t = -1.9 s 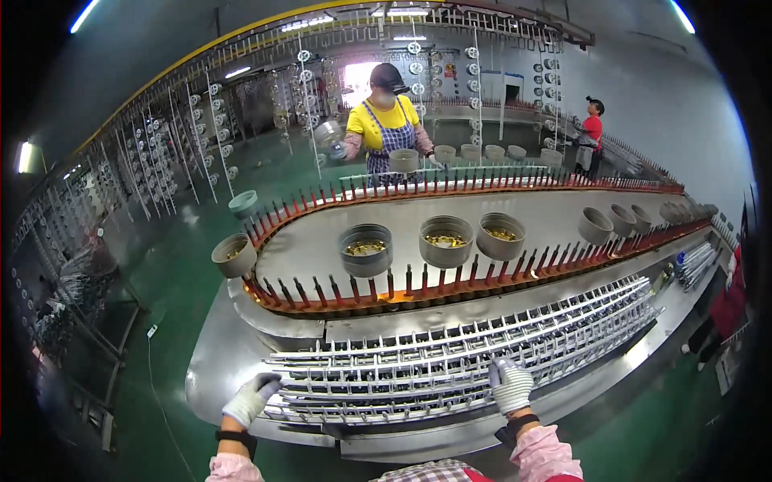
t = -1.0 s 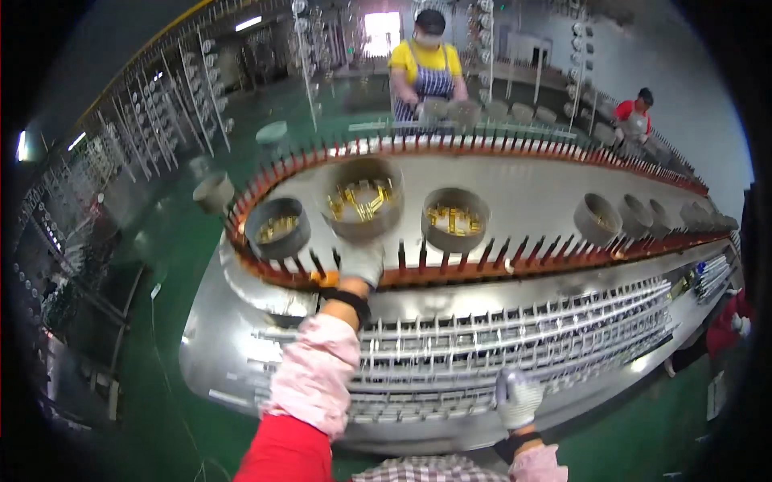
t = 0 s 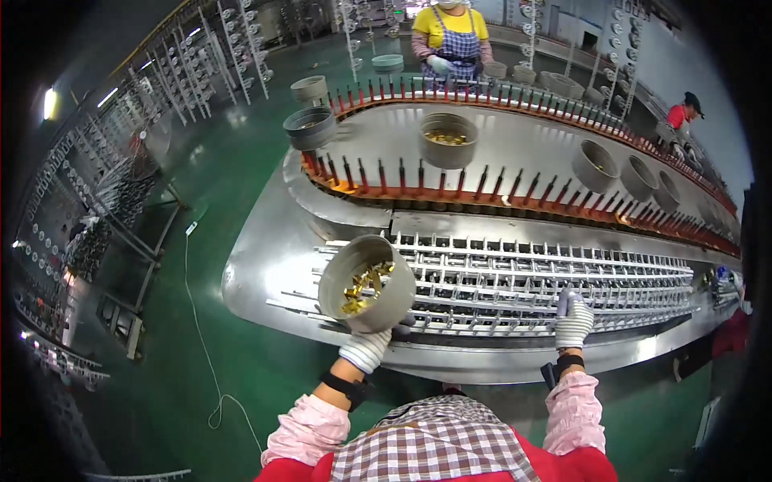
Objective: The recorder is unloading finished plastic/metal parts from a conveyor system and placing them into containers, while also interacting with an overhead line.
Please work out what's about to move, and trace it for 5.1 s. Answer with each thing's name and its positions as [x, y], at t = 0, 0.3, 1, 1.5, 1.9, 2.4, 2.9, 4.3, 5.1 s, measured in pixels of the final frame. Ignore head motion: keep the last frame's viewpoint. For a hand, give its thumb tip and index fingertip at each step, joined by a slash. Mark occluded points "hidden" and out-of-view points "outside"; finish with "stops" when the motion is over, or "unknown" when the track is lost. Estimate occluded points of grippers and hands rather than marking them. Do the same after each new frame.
gray round basket of gold parts: [367, 284] [393, 295] [394, 301] [397, 303] [396, 300] [399, 296] [400, 294] [379, 305] [393, 298]
gray round basket of gold parts: [638, 178] [638, 178] [598, 164] [591, 128] [611, 218] [533, 306] [514, 318] [430, 327] [476, 304]
gray round basket of gold parts: hidden hidden hidden hidden hidden [693, 210] [693, 210] [668, 176] [627, 313]
long silver rack rod with pegs: [495, 311] [511, 308] [512, 320] [518, 319] [499, 326] [509, 322] [506, 318] [522, 343] [544, 322]
left hand: [393, 318]/[396, 308] [398, 331]/[400, 319] [412, 327]/[406, 307] [409, 322]/[406, 306] [397, 333]/[394, 317] [403, 330]/[402, 322] [404, 330]/[404, 316] [385, 351]/[372, 344] [390, 326]/[386, 328]
right hand: [563, 300]/[567, 299] [563, 299]/[561, 304] [568, 198]/[574, 199] [560, 171]/[560, 166] [552, 264]/[545, 264] [492, 320]/[491, 315] [480, 324]/[480, 317] [624, 193]/[625, 188] [542, 328]/[540, 321]

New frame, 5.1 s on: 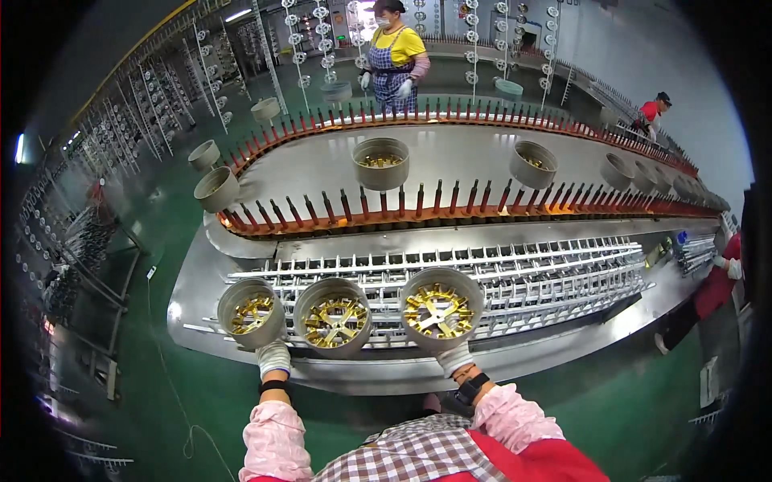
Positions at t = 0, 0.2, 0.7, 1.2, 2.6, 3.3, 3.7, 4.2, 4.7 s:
gray round basket of gold parts: [251, 313] [252, 310] [248, 308] [246, 315] [262, 315] [264, 313] [287, 316] [297, 312] [348, 298]
gray round basket of gold parts: [333, 317] [335, 313] [325, 309] [302, 320] [320, 318] [329, 313] [342, 317] [333, 321] [375, 312]
gray round basket of gold parts: [442, 308] [433, 321] [444, 315] [419, 316] [446, 312] [474, 311] [508, 310] [440, 315] [473, 304]
gray round basket of gold parts: [643, 177] [643, 177] [643, 177] [643, 177] [582, 284] [540, 297] [560, 295] [504, 308] [536, 295]
gray round basket of gold parts: hidden hidden hidden [671, 189] [671, 189] [671, 189] [671, 189] [671, 189] [631, 180]
long silver rack rod with pegs: [446, 330] [446, 329] [444, 330] [450, 322] [453, 329] [452, 325] [455, 322] [413, 337] [451, 345]
left hand: [278, 344]/[278, 346] [277, 336]/[278, 334] [355, 357]/[349, 345] [406, 348]/[401, 335] [420, 345]/[416, 335] [426, 343]/[421, 336] [483, 339]/[469, 326] [461, 351]/[456, 352] [485, 347]/[481, 347]
right hand: [428, 337]/[425, 330] [425, 338]/[423, 329] [413, 345]/[412, 329] [552, 252]/[548, 239] [513, 310]/[498, 295] [491, 326]/[488, 313] [500, 339]/[494, 326] [615, 217]/[616, 211] [597, 202]/[595, 201]

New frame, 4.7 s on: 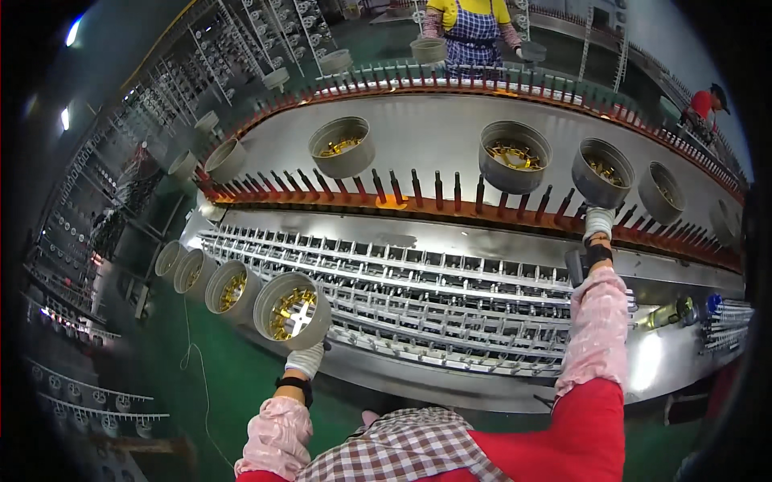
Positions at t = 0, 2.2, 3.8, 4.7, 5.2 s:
gray round basket of gold parts: [602, 172] [353, 365] [395, 345] [421, 321] [425, 337]
gray round basket of gold parts: hidden [693, 219] [632, 184] [576, 377] [538, 360]
long silver rack rod with pegs: [277, 323] [296, 314] [285, 317] [294, 305] [298, 309]
right hand: [588, 205]/[589, 202] [426, 347]/[438, 328] [609, 203]/[610, 199] [529, 359]/[530, 351] [505, 359]/[511, 349]

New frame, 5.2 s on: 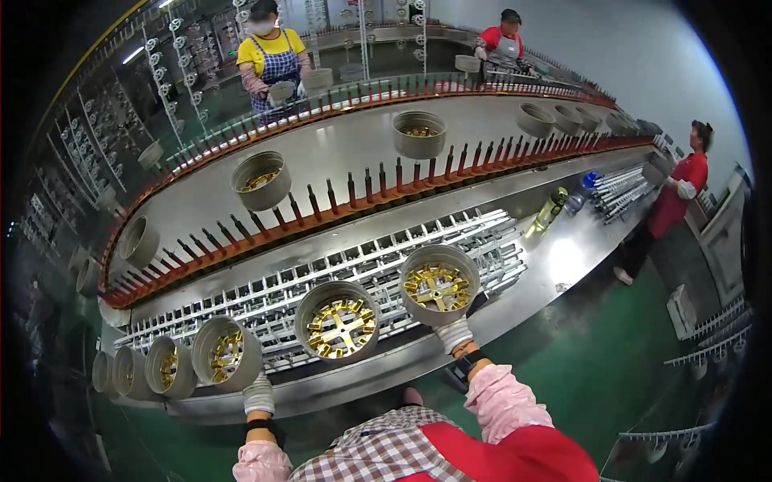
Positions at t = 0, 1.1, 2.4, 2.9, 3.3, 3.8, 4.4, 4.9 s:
gray round basket of gold parts: [104, 372] [62, 392] hidden hidden hidden hidden hidden hidden
gray round basket of gold parts: [130, 372] [97, 388] hidden hidden hidden hidden hidden hidden
gray round basket of gold parts: [170, 366] [160, 382] hidden hidden hidden hidden hidden hidden
gray round basket of gold parts: [227, 353] [254, 374] hidden hidden hidden hidden hidden hidden
gray round basket of gold parts: [338, 322] [384, 361] hidden hidden hidden hidden hidden hidden
gray round basket of gold parts: [439, 284] hidden outside hidden hidden hidden hidden hidden
long silver rack rod with pegs: [227, 369] [213, 410] hidden hidden hidden hidden hidden hidden
left hand: [260, 376]/[259, 375] [177, 418]/[181, 403] unknown
right hand: [424, 318]/[424, 308] [389, 351]/[385, 333] [335, 468]/[329, 458] outside outside [198, 473]/[198, 463] [185, 447]/[189, 441] [198, 454]/[207, 447]

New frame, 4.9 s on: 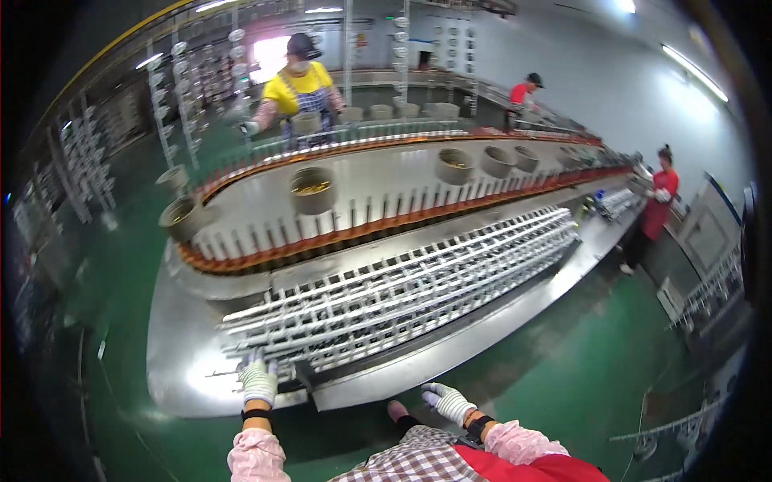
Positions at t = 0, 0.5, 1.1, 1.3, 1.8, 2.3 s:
long silver rack rod with pegs: [422, 311] [436, 304] [437, 301] [436, 312] [422, 329] [413, 326]
left hand: [274, 365]/[261, 351] [271, 363]/[252, 344] [246, 386]/[234, 372] [258, 395]/[244, 377] [247, 407]/[241, 395] [247, 382]/[237, 369]
right hand: [425, 396]/[423, 390] [427, 339]/[424, 342] [492, 279]/[472, 279] [493, 284]/[472, 284] [479, 303]/[460, 304] [471, 298]/[451, 296]

